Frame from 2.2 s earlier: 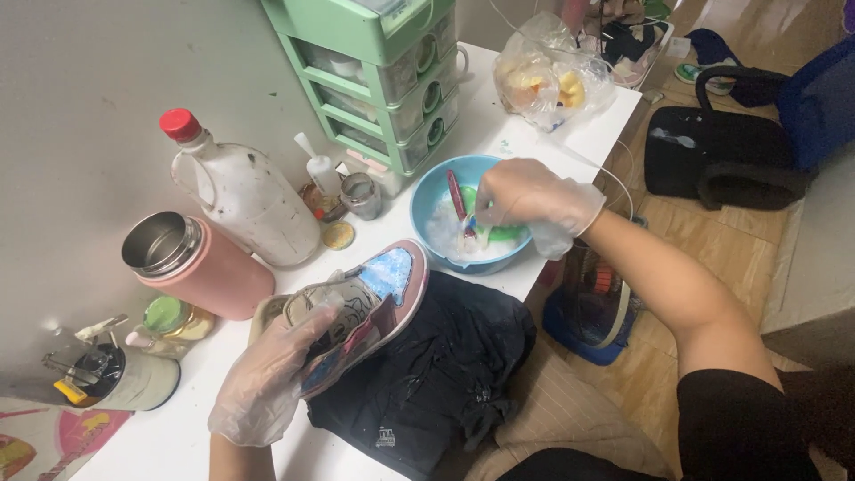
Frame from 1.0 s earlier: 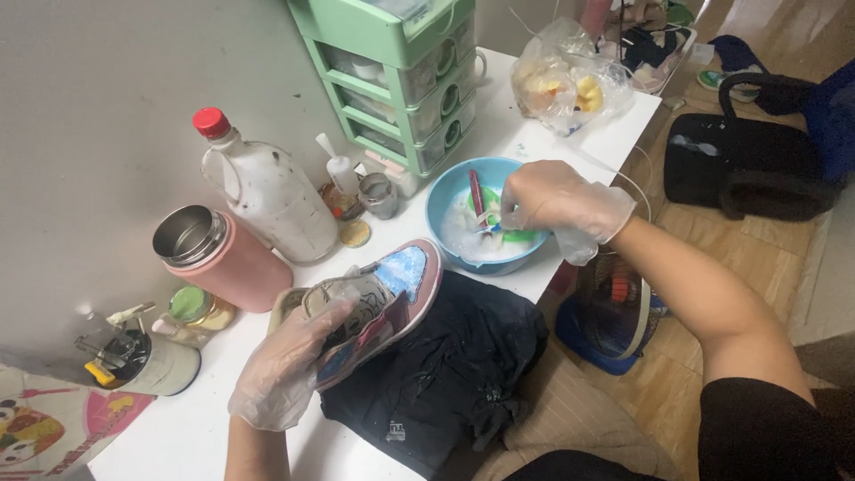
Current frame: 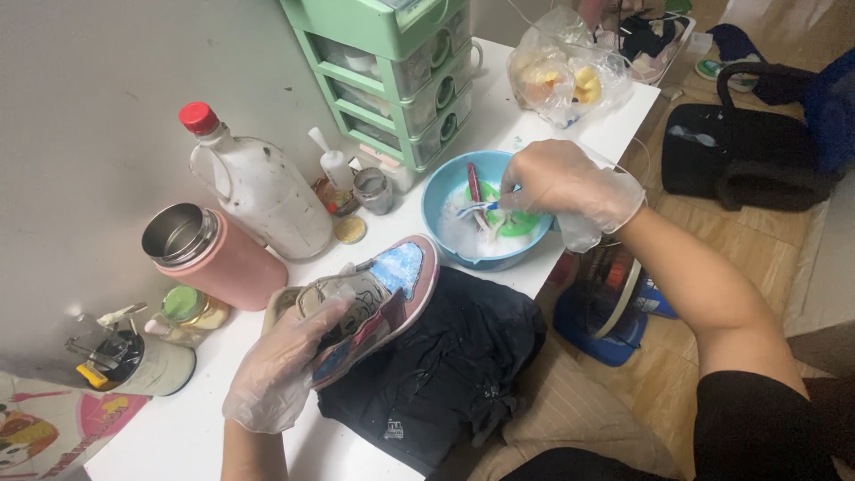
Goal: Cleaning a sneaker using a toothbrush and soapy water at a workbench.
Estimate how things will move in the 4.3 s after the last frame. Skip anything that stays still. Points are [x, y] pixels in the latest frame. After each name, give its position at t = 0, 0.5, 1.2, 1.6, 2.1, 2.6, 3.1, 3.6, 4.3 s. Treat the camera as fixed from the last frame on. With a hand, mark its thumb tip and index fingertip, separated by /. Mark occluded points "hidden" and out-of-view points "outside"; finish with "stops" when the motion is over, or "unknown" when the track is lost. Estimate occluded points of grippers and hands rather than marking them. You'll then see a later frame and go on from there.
pink and blue sneaker: [363, 306] [363, 304] [361, 308] [357, 308] [348, 311] [356, 304] [355, 308] [345, 319] [352, 310]
blue and white toothbrush: [492, 206] [485, 201] [487, 195] [523, 175] [489, 204] [496, 237] [525, 230] [460, 277] [397, 322]
left hand: [338, 332]/[356, 298] [325, 327]/[352, 300] [327, 322]/[355, 297] [338, 334]/[352, 296] [320, 311]/[343, 281] [321, 324]/[343, 296] [326, 320]/[340, 287] [290, 286]/[319, 273] [295, 314]/[288, 270]
right hand: [495, 210]/[502, 207] [483, 209]/[483, 206] [490, 206]/[493, 210] [535, 191]/[573, 206] [506, 202]/[503, 199] [514, 231]/[512, 226] [555, 225]/[548, 223] [473, 271]/[465, 269] [413, 339]/[410, 319]

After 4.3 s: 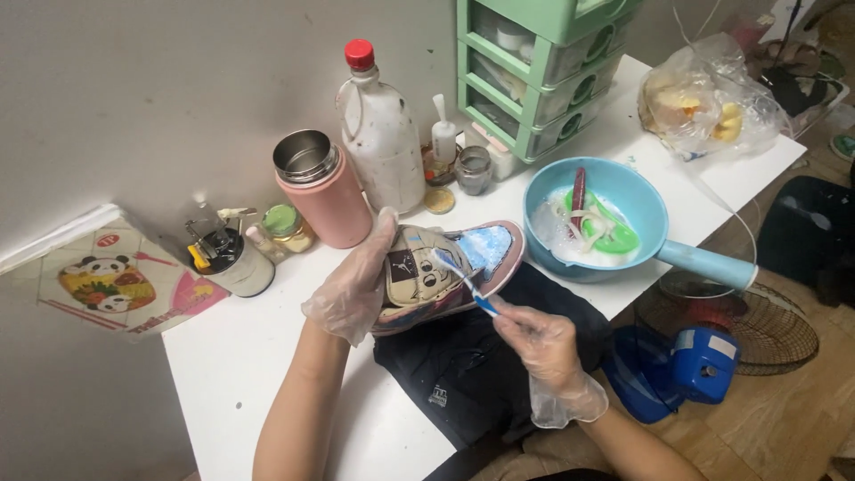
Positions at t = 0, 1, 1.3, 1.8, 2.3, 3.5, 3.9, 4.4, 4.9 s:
pink and blue sneaker: [441, 271] [459, 264] [476, 264] [473, 266] [454, 269] [449, 278] [453, 274] [442, 278] [447, 276]
blue and white toothbrush: [478, 297] [479, 287] [485, 270] [468, 294] [460, 306] [459, 320] [460, 332] [491, 310] [463, 300]
left hand: [387, 259]/[398, 216] [428, 190]/[456, 223] [431, 200]/[474, 233] [451, 222]/[470, 239] [405, 231]/[437, 234] [396, 278]/[405, 231] [417, 236]/[434, 238] [427, 242]/[452, 250] [403, 272]/[403, 224]
right hand: [488, 318]/[491, 298] [492, 306]/[490, 289] [499, 305]/[498, 285] [484, 322]/[483, 298] [481, 335]/[480, 308] [476, 356]/[475, 328] [484, 357]/[482, 328] [509, 350]/[505, 322] [476, 335]/[470, 314]

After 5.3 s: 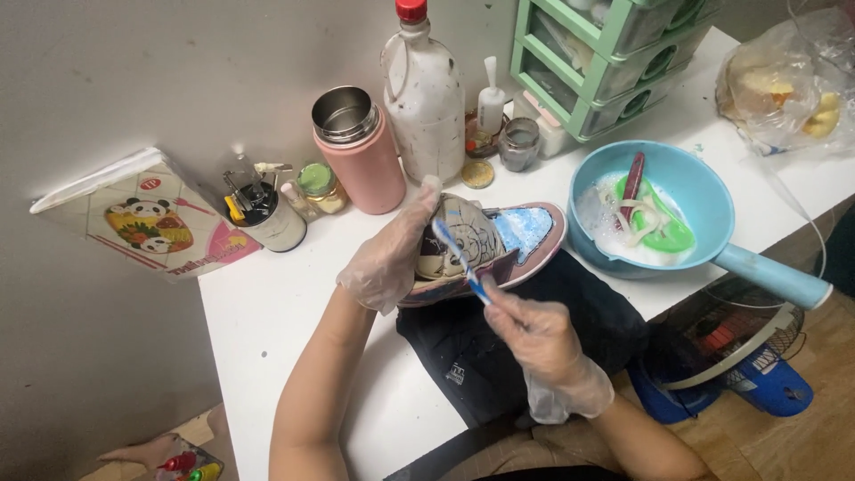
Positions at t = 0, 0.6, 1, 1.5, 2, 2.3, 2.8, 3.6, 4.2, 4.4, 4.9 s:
pink and blue sneaker: [478, 247] [478, 247] [478, 248] [494, 245] [495, 241] [502, 236] [508, 227] [485, 247] [475, 249] [477, 252] [482, 250]
blue and white toothbrush: [473, 281] [471, 261] [529, 241] [743, 205] [724, 181] [732, 206] [670, 213] [647, 254] [488, 287] [518, 268] [498, 290]
left hand: [439, 168]/[432, 180] [438, 222]/[425, 196] [456, 202]/[458, 203] [484, 214]/[507, 225] [487, 210]/[507, 214] [492, 202]/[515, 212] [496, 195]/[510, 197] [420, 246]/[445, 200] [430, 161]/[432, 192] [429, 162]/[435, 190] [446, 166]/[469, 189]
right hand: [485, 310]/[481, 288] [474, 288]/[474, 267] [530, 271]/[539, 241] [773, 249]/[764, 212] [729, 233]/[753, 198] [747, 232]/[769, 221] [697, 226]/[676, 216] [669, 280]/[654, 253] [500, 310]/[497, 294] [523, 295]/[524, 278] [504, 308]/[506, 289]

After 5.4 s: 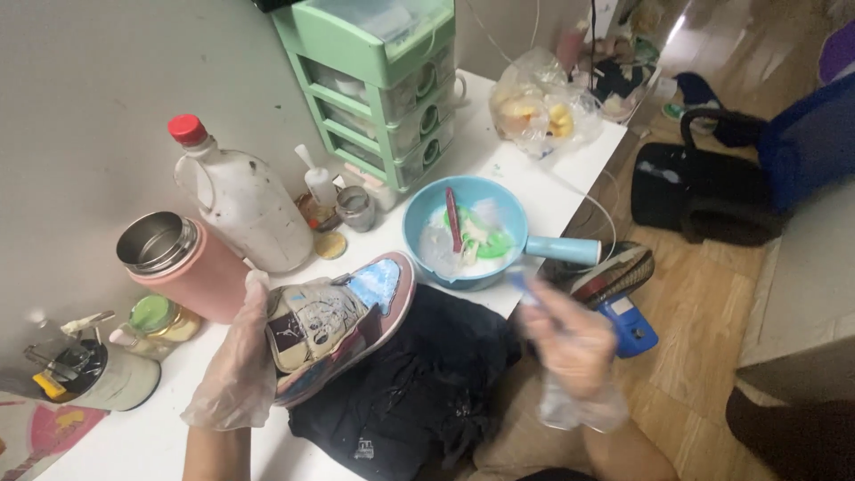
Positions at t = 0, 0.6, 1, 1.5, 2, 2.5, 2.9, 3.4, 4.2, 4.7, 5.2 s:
blue and white toothbrush: [521, 283] [787, 251] outside [532, 270] [501, 286] [499, 271] [496, 272] [685, 208] outside outside [648, 235]
left hand: [255, 270]/[328, 287] [292, 278]/[340, 284] [297, 283]/[333, 286] [299, 289]/[329, 287] [301, 288]/[328, 286] [301, 288]/[331, 285] [299, 287]/[335, 287] [301, 285]/[330, 282] [313, 302]/[333, 292] [300, 368]/[296, 308] [298, 326]/[307, 301]
right hand: [529, 315]/[540, 281] [757, 303]/[777, 277] [846, 334]/[820, 296] [541, 319]/[542, 279] [509, 312]/[512, 283] [509, 299]/[510, 274] [507, 298]/[506, 273] [678, 249]/[685, 214] outside outside [682, 270]/[656, 248]

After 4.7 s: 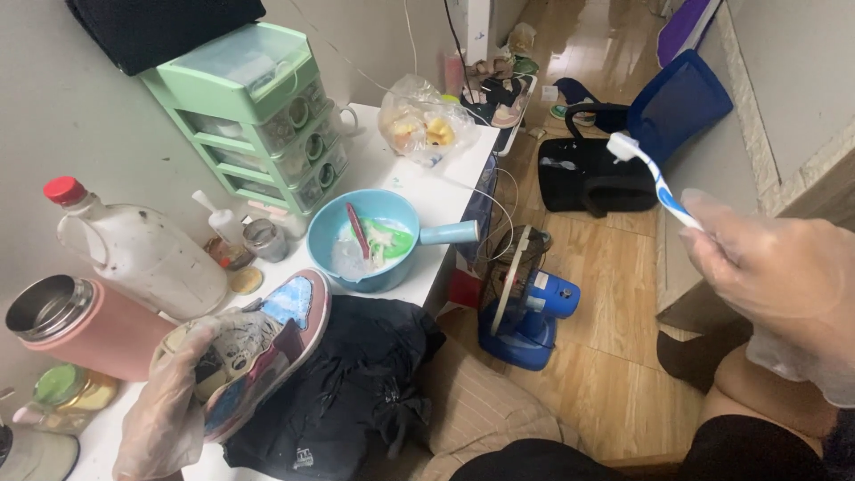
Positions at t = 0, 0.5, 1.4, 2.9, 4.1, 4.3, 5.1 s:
pink and blue sneaker: [258, 351] [257, 352] [255, 333] [267, 328] [220, 314] [214, 302] [242, 329]
blue and white toothbrush: [668, 199] [499, 198] [386, 226] [419, 169] [406, 246] [416, 225] [349, 287]
left hand: [222, 390]/[203, 329] [209, 347]/[216, 323] [202, 342]/[225, 319] [252, 382]/[220, 364] [227, 289]/[207, 234] [216, 255]/[196, 197] [198, 344]/[217, 309]
right hand: [696, 228]/[692, 217] [528, 219]/[509, 208] [404, 231]/[411, 234] [441, 196]/[434, 172] [414, 262]/[402, 238] [421, 262]/[411, 235] [363, 315]/[350, 278]

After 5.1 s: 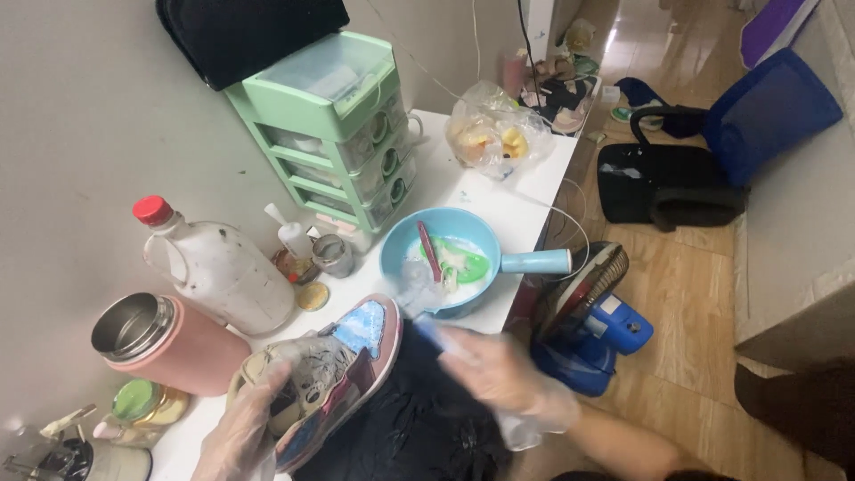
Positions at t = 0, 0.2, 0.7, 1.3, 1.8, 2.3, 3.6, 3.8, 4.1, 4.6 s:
pink and blue sneaker: [329, 379] [326, 376] [330, 377] [330, 369] [314, 372] [311, 374] [326, 374] stops
blue and white toothbrush: [432, 330] [362, 356] [360, 376] [353, 386] [358, 415] [360, 392] [360, 386] [367, 377] [358, 388] [365, 399]
left hand: [287, 397]/[303, 355] [266, 356]/[305, 351] [300, 426]/[256, 352] [262, 352]/[293, 347] [224, 370]/[250, 367] [234, 365]/[261, 363] [303, 401]/[258, 345] [299, 404]/[258, 352] [292, 395]/[257, 350] [268, 377]/[247, 342]
right hand: [446, 361]/[433, 320] [390, 395]/[373, 363] [386, 401]/[371, 371] [384, 403]/[376, 392] [383, 425]/[366, 414] [387, 412]/[378, 402] [388, 407]/[371, 390] [389, 397]/[376, 378] [388, 410]/[372, 394] [386, 417]/[373, 402]

